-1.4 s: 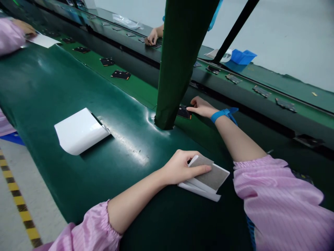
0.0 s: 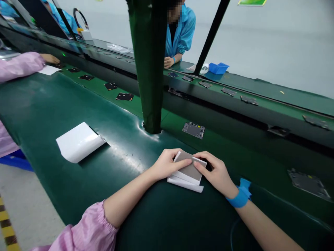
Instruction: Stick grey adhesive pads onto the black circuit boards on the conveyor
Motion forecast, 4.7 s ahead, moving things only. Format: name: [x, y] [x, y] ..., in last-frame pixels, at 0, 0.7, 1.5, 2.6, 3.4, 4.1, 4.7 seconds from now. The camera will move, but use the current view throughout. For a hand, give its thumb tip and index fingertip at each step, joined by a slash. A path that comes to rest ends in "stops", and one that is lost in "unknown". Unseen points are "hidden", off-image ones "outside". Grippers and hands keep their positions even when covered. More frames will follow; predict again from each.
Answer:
right hand: [195, 161]/[193, 160] [196, 161]/[195, 161] [195, 160]/[195, 162] [196, 161]/[195, 148] [172, 115]/[176, 118] [165, 112]/[168, 115] [173, 116]/[176, 111]

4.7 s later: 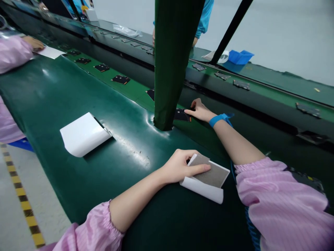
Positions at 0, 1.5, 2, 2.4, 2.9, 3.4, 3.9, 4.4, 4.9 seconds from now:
black circuit board: [151, 94] [151, 94] [151, 94] [151, 94] [151, 94] [151, 94] [198, 116] [219, 130] [224, 136]
left hand: [212, 169]/[204, 167] [212, 168]/[198, 168] [211, 164]/[202, 165] [210, 164]/[202, 166] [211, 164]/[201, 167] [211, 164]/[201, 167] [211, 165]/[202, 167] [210, 164]/[203, 166] [211, 165]/[198, 167]
right hand: [184, 111]/[189, 106] [208, 156]/[210, 159] [204, 134]/[207, 138] [198, 116]/[199, 118] [194, 113]/[195, 117] unknown

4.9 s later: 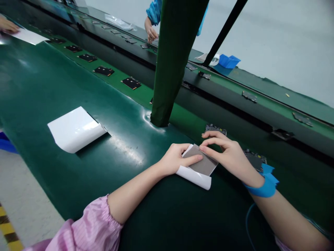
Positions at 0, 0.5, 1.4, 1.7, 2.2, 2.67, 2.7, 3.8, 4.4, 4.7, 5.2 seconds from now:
black circuit board: [130, 84] [130, 84] [130, 84] [130, 84] [130, 84] [203, 119] [203, 120] [291, 183] stops
black circuit board: [131, 83] [131, 83] [131, 83] [131, 83] [131, 83] [131, 83] [131, 83] [131, 83] [131, 83] [131, 83] [180, 114]
right hand: [199, 145]/[201, 150] [200, 147]/[201, 152] [187, 110]/[188, 113] [185, 112]/[188, 115] [186, 117]/[190, 104] [202, 125]/[220, 95] [205, 127]/[221, 98] [196, 127]/[197, 131] [182, 110]/[183, 113] [185, 113]/[188, 109] [176, 121]/[180, 97]

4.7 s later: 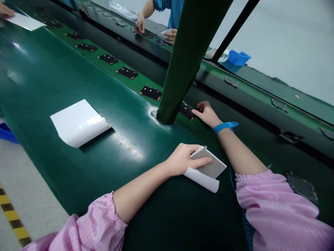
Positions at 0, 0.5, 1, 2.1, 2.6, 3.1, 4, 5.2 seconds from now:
grey adhesive pad sheet with white backing: [206, 168] [205, 168] [206, 168] [206, 168] [206, 169] [206, 168] [212, 176] [216, 190]
black circuit board: [187, 111] [191, 113] [208, 126] [321, 201] stops
black circuit board: [151, 92] [151, 92] [151, 92] [151, 92] [151, 92] [191, 114] [281, 170] [281, 170]
left hand: [212, 160]/[202, 163] [212, 159]/[202, 162] [212, 159]/[202, 162] [212, 161]/[203, 163] [212, 160]/[202, 163] [212, 161]/[204, 162] [221, 170]/[212, 160] [222, 165]/[199, 170]
right hand: [191, 111]/[194, 108] [183, 119]/[187, 94] [216, 135]/[214, 132] [180, 106]/[182, 110] [184, 111]/[186, 112] [183, 123]/[179, 99] [226, 170]/[221, 168] [235, 175]/[228, 179]

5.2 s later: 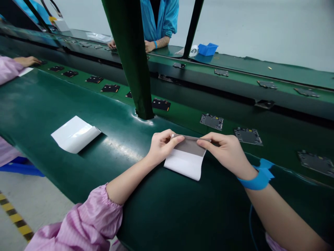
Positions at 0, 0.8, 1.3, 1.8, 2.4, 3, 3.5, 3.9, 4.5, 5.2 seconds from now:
grey adhesive pad sheet with white backing: [186, 156] [187, 157] [185, 155] [182, 150] stops
black circuit board: [161, 105] [161, 105] [161, 105] [161, 105] [161, 105] [199, 108] [290, 148] stops
black circuit board: [129, 95] [129, 95] [129, 95] [129, 95] [129, 95] [129, 95] [129, 95] [129, 95] [129, 95] [187, 112]
left hand: [184, 135]/[173, 146] [193, 143]/[189, 141] [191, 140]/[184, 143] [186, 135]/[181, 138] stops
right hand: [195, 139]/[196, 146] [195, 139]/[195, 145] [202, 133]/[204, 138] [189, 109]/[190, 112] [194, 113]/[198, 105] [198, 117]/[205, 90] [202, 123]/[204, 125] [194, 128]/[198, 134] [190, 111]/[194, 114] [187, 124]/[183, 103]

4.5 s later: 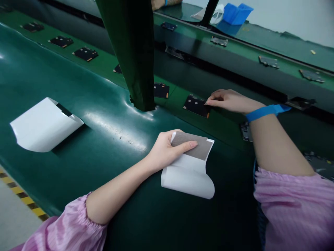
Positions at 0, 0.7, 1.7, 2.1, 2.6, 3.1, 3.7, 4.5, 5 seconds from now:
black circuit board: [197, 106] [207, 110] [242, 132] stops
black circuit board: [161, 91] [161, 91] [161, 91] [161, 91] [161, 91] [198, 111] [288, 162] stops
right hand: [203, 104]/[205, 108] [196, 121]/[195, 91] [212, 126]/[214, 131] [193, 101]/[198, 105] [199, 106]/[202, 107] [187, 114]/[207, 100] [224, 123]/[220, 119] [197, 96]/[196, 100] [202, 101]/[202, 104]

